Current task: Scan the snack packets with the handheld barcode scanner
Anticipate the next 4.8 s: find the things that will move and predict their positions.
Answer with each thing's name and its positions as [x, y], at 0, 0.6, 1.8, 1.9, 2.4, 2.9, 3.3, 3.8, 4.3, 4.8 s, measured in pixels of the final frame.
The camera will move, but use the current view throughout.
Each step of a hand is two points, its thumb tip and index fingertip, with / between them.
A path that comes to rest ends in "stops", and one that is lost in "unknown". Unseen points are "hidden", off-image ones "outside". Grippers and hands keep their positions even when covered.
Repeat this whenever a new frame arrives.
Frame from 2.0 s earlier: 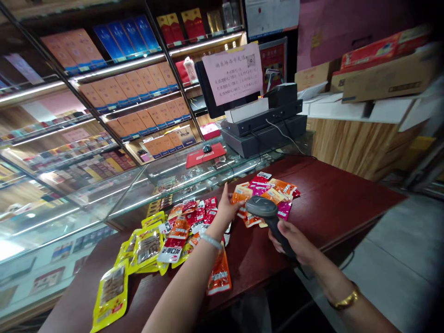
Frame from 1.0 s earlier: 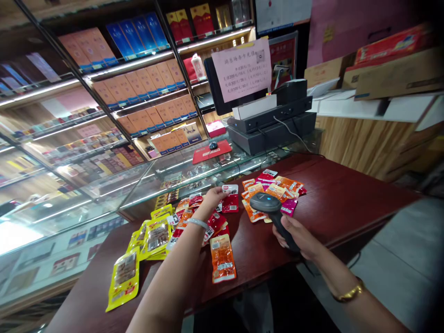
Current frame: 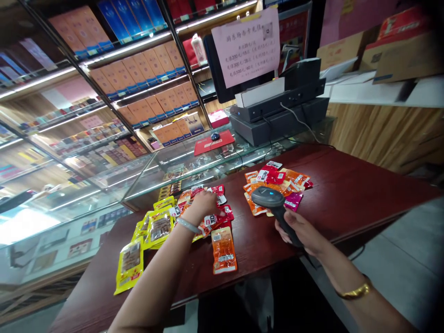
red and white snack packet: hidden [240, 192] [276, 175] stops
small orange snack packet: hidden hidden [237, 209] [237, 209] [236, 205] [237, 197] [255, 187] [255, 187] hidden hidden
long orange snack packet: [223, 251] [223, 251] [223, 251] [223, 251] [223, 251] [223, 251] [223, 251] [225, 253] [228, 201] [246, 187]
left hand: [224, 213]/[219, 202] [238, 198]/[233, 190] [258, 178]/[256, 169] [254, 183]/[253, 173] [233, 212]/[228, 202] [234, 201]/[229, 192] [246, 194]/[245, 183] [224, 242]/[219, 232] [217, 194]/[220, 195] [234, 183]/[238, 182]

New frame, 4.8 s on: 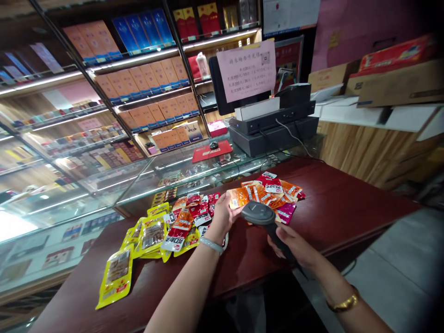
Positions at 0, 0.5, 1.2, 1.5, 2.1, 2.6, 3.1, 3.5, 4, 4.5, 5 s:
handheld barcode scanner: [264, 219] [266, 217] [261, 220] [258, 221] [263, 217] [261, 217] [263, 216] [263, 210] [266, 205] [259, 212] [257, 215]
long orange snack packet: [242, 196] [262, 191] [262, 191] [262, 191] hidden hidden hidden hidden hidden hidden hidden
red and white snack packet: [217, 232] [217, 232] [222, 218] [221, 216] [237, 189] [237, 189] [237, 189] hidden hidden hidden hidden
red and white snack packet: hidden hidden hidden hidden hidden [212, 199] [209, 179] [226, 192] [248, 186] [246, 193] hidden
red and white snack packet: hidden hidden hidden hidden hidden hidden hidden hidden [209, 212] [214, 214] [221, 198]
left hand: [231, 192]/[235, 191] [231, 196]/[230, 193] [226, 217]/[221, 212] [227, 214]/[224, 211] [239, 178]/[236, 173] [216, 209]/[211, 196] [209, 176]/[208, 174] [232, 197]/[222, 187] [253, 197]/[244, 180] [216, 225]/[215, 209] [222, 191]/[216, 194]
right hand: [277, 228]/[266, 232] [279, 228]/[271, 234] [273, 230]/[265, 234] [267, 229]/[261, 231] [273, 226]/[266, 234] [273, 226]/[269, 240] [274, 223]/[266, 232] [274, 218]/[271, 231] [275, 214]/[272, 226] [268, 220]/[265, 230] [265, 224]/[264, 231]

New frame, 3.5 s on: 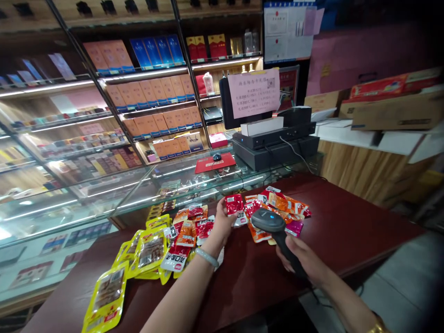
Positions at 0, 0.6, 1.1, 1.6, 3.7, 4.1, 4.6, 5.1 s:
handheld barcode scanner: [273, 227] [276, 222] [269, 229] [267, 232] [256, 240] [256, 237] [252, 231] [255, 231]
red and white snack packet: [234, 206] [257, 200] [254, 208] hidden hidden hidden hidden hidden
red and white snack packet: hidden [214, 226] [219, 228] [229, 212] hidden hidden hidden hidden
left hand: [239, 211]/[227, 200] [260, 212]/[250, 194] [220, 241]/[219, 223] [228, 204]/[222, 207] unknown
right hand: [285, 237]/[282, 250] [286, 231]/[283, 245] [280, 239]/[275, 249] [277, 242]/[274, 250] [264, 248]/[257, 253] [266, 247]/[257, 249] [263, 239]/[257, 249] [265, 239]/[258, 247]

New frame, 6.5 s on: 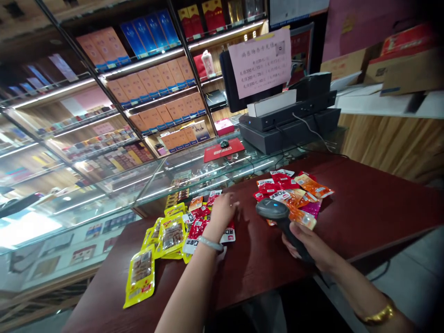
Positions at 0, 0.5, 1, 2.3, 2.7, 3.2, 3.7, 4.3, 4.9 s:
handheld barcode scanner: [278, 215] [277, 210] [275, 206] [263, 225] [268, 215] [265, 213] [262, 214] [260, 218] [245, 231]
small orange snack packet: hidden [231, 207] [243, 202] [244, 195] stops
red and white snack packet: [228, 232] [228, 232] [228, 232] [233, 224] [235, 219] [238, 212] stops
red and white snack packet: [214, 197] [214, 197] [214, 197] [214, 197] [214, 197] [217, 193] [232, 192] [258, 192] [258, 192]
red and white snack packet: [194, 237] [194, 237] [194, 237] [194, 237] [194, 237] hidden hidden [192, 240] [207, 234]
left hand: [238, 204]/[235, 194] [232, 214]/[221, 207] [244, 210]/[235, 202] [236, 225]/[226, 220] [246, 191]/[246, 188] [222, 197]/[216, 195] unknown
right hand: [289, 223]/[286, 235] [289, 216]/[283, 228] [287, 213]/[276, 220] [274, 233]/[270, 240] [279, 223]/[267, 229] [276, 221]/[272, 234] [271, 222]/[271, 235] [269, 227]/[267, 235] [255, 240]/[253, 249]

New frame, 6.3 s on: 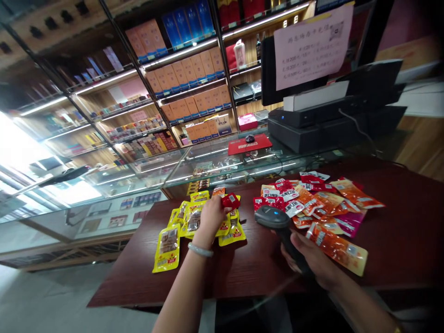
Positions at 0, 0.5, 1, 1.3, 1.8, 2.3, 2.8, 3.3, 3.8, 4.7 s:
handheld barcode scanner: [278, 223] [276, 216] [278, 216] [278, 216] [284, 214] [294, 214] [290, 216] [275, 205] [253, 204] [255, 186]
red and white snack packet: [230, 202] [246, 206] [271, 192] [271, 192] [271, 192] hidden hidden hidden hidden hidden
small orange snack packet: [219, 192] [219, 192] [220, 190] [225, 192] [249, 186] [283, 186] [285, 193] hidden hidden hidden
yellow snack packet: [220, 217] [220, 217] [220, 217] [220, 217] [220, 217] [220, 217] [220, 217] [220, 217] [208, 220] [223, 191]
left hand: [228, 209]/[222, 205] [247, 212]/[242, 209] [226, 190]/[217, 189] [225, 195]/[220, 191] [241, 182]/[239, 187] [267, 186]/[266, 185] [239, 215]/[231, 201] [221, 216]/[216, 202] [215, 211]/[211, 202] [213, 186]/[214, 192]
right hand: [290, 233]/[277, 238] [288, 226]/[274, 230] [289, 226]/[275, 232] [289, 226]/[275, 231] [295, 225]/[287, 239] [304, 225]/[298, 239] [301, 226]/[292, 239] [284, 212]/[280, 226] [257, 186]/[247, 194] [262, 191]/[259, 201]

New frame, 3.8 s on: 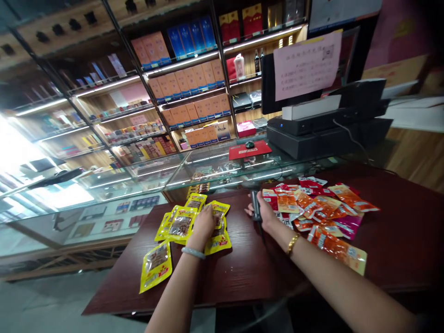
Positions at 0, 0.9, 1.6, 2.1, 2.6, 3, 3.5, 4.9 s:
handheld barcode scanner: [256, 207] [257, 189] [254, 205] stops
yellow snack packet: [211, 222] [227, 194] [233, 197] [239, 200] [239, 200] [239, 200] hidden hidden
yellow snack packet: [219, 210] [219, 210] [219, 210] [219, 210] [222, 205] [211, 200] [236, 202] [259, 196]
yellow snack packet: [219, 240] [219, 240] [219, 240] [222, 239] [228, 221] [235, 223] [235, 223] [234, 197]
left hand: [217, 214]/[213, 205] [215, 189]/[217, 195] [225, 193]/[224, 194] [228, 228]/[226, 223] [214, 198]/[212, 198] [192, 196]/[193, 193] [225, 197]/[228, 195] [229, 195]/[229, 195]
right hand: [259, 189]/[249, 197] [265, 193]/[262, 203] [261, 209]/[266, 218] stops

